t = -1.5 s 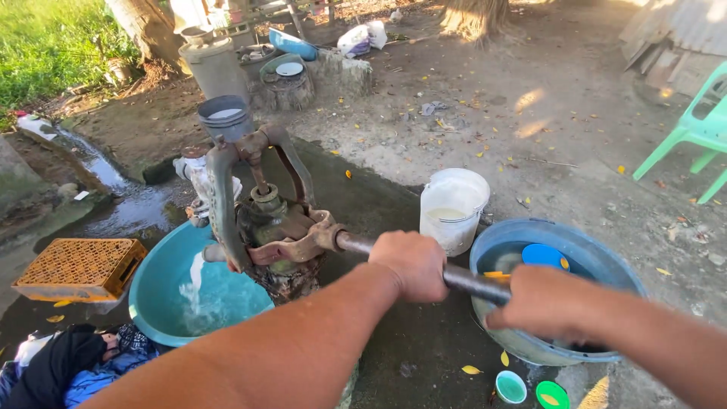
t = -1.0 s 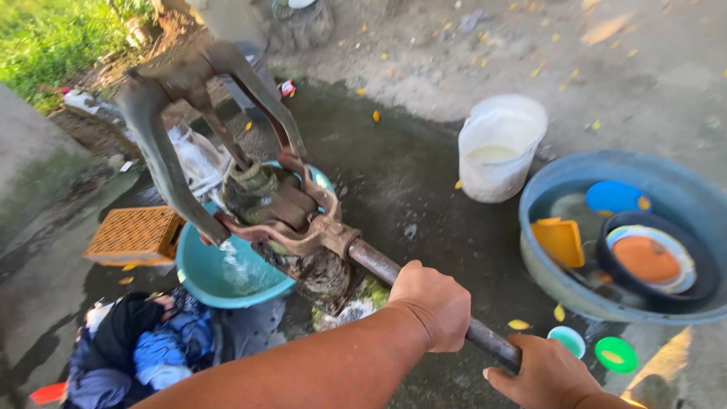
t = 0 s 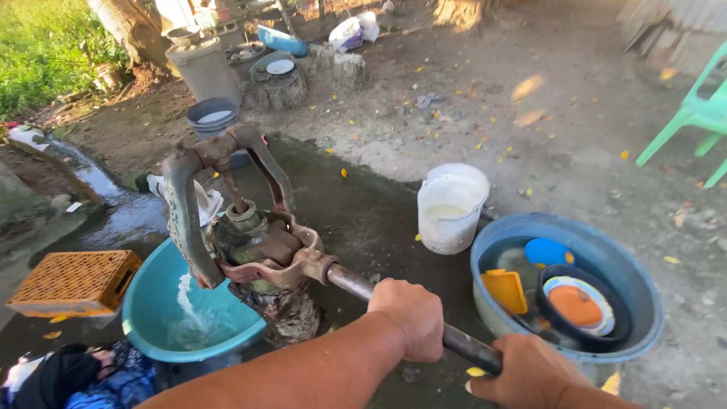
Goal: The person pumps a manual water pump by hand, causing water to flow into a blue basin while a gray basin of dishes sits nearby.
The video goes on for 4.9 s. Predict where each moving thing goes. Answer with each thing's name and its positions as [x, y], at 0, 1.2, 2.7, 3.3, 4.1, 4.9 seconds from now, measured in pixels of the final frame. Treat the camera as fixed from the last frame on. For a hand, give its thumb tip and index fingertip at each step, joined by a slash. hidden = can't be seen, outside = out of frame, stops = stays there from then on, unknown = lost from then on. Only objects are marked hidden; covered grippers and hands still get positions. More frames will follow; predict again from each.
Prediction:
rusty metal pump handle: [358, 286] [345, 285] [350, 291] [344, 290] [349, 296] [344, 283]
left hand: [423, 342]/[417, 337] [416, 341]/[411, 334] [412, 349]/[406, 345] [402, 346]/[398, 345] [410, 355]/[405, 350] [412, 335]/[406, 327]
right hand: [474, 390]/[494, 377] [468, 384]/[503, 378] [458, 393]/[477, 386] [461, 406]/[478, 396] [448, 395]/[461, 385] [462, 385]/[489, 371]

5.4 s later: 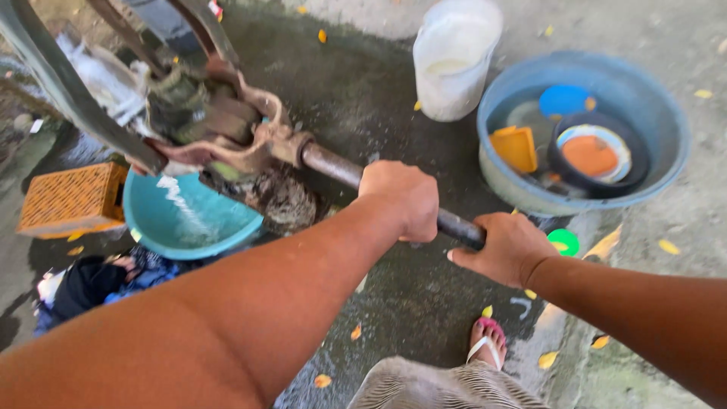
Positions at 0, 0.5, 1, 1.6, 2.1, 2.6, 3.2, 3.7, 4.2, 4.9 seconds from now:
rusty metal pump handle: [345, 172] [307, 157] [322, 156] [323, 174] [318, 156] [339, 174] [351, 139] [358, 171] [336, 144] [354, 172]
left hand: [414, 225]/[413, 217] [391, 207]/[393, 199] [403, 208]/[397, 202] [378, 230]/[380, 226] [407, 207]/[402, 198] [411, 228]/[404, 223] [444, 198]/[440, 193] [428, 221]/[424, 217] [433, 198]/[433, 192] [426, 223]/[419, 218]
right hand: [454, 259]/[478, 249] [463, 262]/[512, 255] [466, 255]/[499, 242] [445, 262]/[458, 257] [472, 251]/[511, 238] [444, 262]/[464, 256] [511, 246]/[541, 237] [461, 256]/[481, 250] [510, 250]/[545, 243] [459, 255]/[473, 247]

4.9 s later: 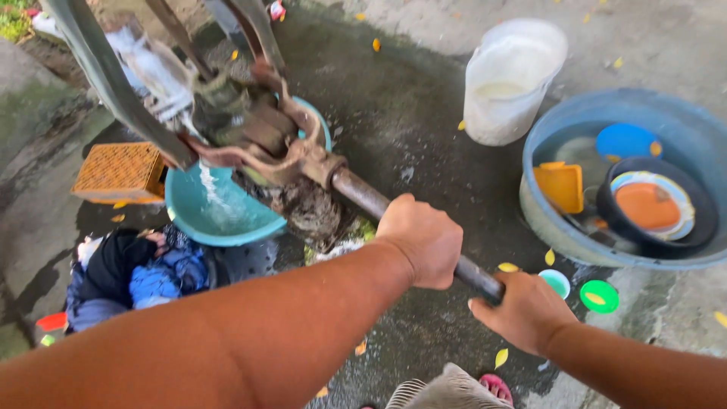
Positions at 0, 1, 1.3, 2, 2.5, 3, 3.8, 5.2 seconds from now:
rusty metal pump handle: [371, 200] [363, 188] [366, 197] [346, 180] [361, 195] [356, 170] [352, 194] [349, 183]
left hand: [438, 271]/[433, 263] [441, 264]/[438, 256] [430, 267]/[426, 262] [438, 254]/[432, 243] [429, 269]/[424, 260] [458, 246]/[452, 234] [411, 260]/[407, 253] [420, 253]/[418, 246]
right hand: [473, 308]/[490, 300] [494, 318]/[528, 316] [470, 304]/[481, 293] [493, 316]/[530, 298] [469, 304]/[481, 293] [536, 316]/[581, 300] [453, 311]/[471, 298] [498, 322]/[514, 302]

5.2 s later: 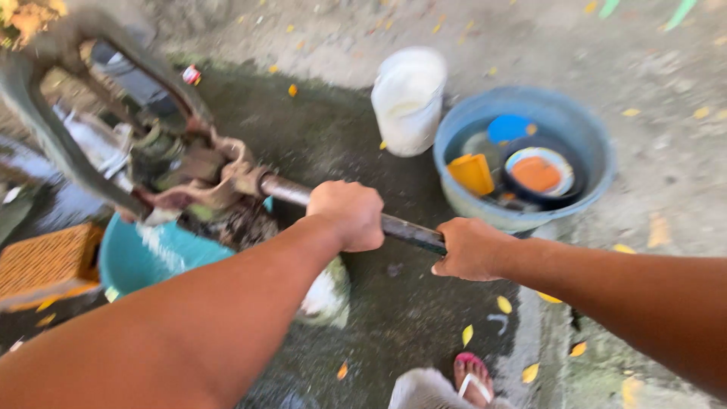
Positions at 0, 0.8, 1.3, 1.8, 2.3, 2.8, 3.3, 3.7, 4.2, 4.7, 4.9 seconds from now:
rusty metal pump handle: [296, 194] [316, 198] [307, 187] [316, 187] [318, 202] [298, 179] [313, 202] [297, 192] [298, 181] [316, 204] [309, 195]
left hand: [364, 231]/[363, 229] [386, 232]/[378, 230] [388, 221]/[387, 216] [393, 218]/[384, 217] [381, 240]/[376, 238] [379, 211]/[371, 208] [382, 233]/[375, 233] [370, 228]/[369, 226] [379, 213]/[371, 212] [384, 237]/[377, 237] [374, 237]/[371, 234]
right hand: [437, 271]/[445, 254] [439, 263]/[451, 253] [462, 266]/[475, 246] [455, 249]/[467, 237] [437, 273]/[439, 262] [451, 241]/[465, 232] [437, 262]/[447, 256] [441, 270]/[455, 254] [443, 245]/[463, 233] [434, 265]/[438, 259] [437, 272]/[442, 259]

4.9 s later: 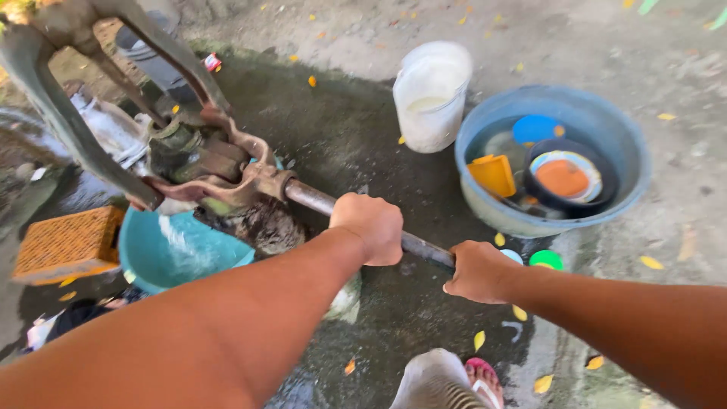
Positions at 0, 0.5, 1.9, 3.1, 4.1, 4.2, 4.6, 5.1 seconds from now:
rusty metal pump handle: [319, 201] [312, 185] [328, 192] [332, 193] [312, 181] [316, 184] [326, 203] [298, 179]
left hand: [385, 249]/[381, 245] [395, 225]/[388, 221] [406, 236]/[399, 234] [404, 233]/[395, 233] [398, 220]/[390, 217] [397, 225]/[390, 221] [396, 244]/[387, 243] [387, 219]/[385, 214]
right hand: [449, 287]/[454, 273] [462, 263]/[486, 247] [466, 268]/[484, 256] [466, 268]/[478, 254] [470, 254]/[491, 241] [467, 258]/[480, 242] [446, 276]/[458, 265] [462, 262]/[478, 245]

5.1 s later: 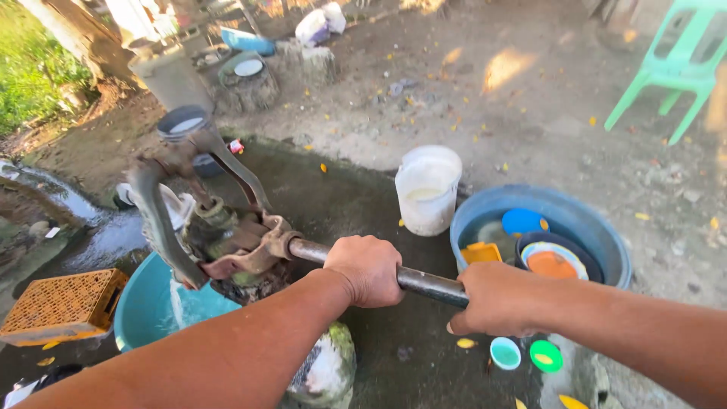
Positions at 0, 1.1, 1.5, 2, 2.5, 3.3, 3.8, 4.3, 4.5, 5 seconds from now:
rusty metal pump handle: [317, 252] [325, 266] [323, 258] [330, 280] [313, 250] [326, 278] [315, 248] [331, 270] [325, 278] [307, 247]
left hand: [391, 292]/[389, 288] [382, 308]/[381, 306] [390, 296]/[385, 294] [387, 321]/[382, 319] [386, 289]/[386, 286] [383, 320]/[377, 319] [387, 285]/[388, 283] [393, 309]/[386, 309] [383, 319]/[377, 318] [381, 283]/[382, 279]
right hand: [456, 336]/[471, 322] [446, 351]/[457, 336] [449, 335]/[470, 322] [428, 358]/[441, 350] [448, 327]/[475, 317] [421, 354]/[437, 352] [447, 325]/[467, 310] [442, 347]/[452, 339] [426, 352]/[434, 349] [446, 319]/[468, 304]

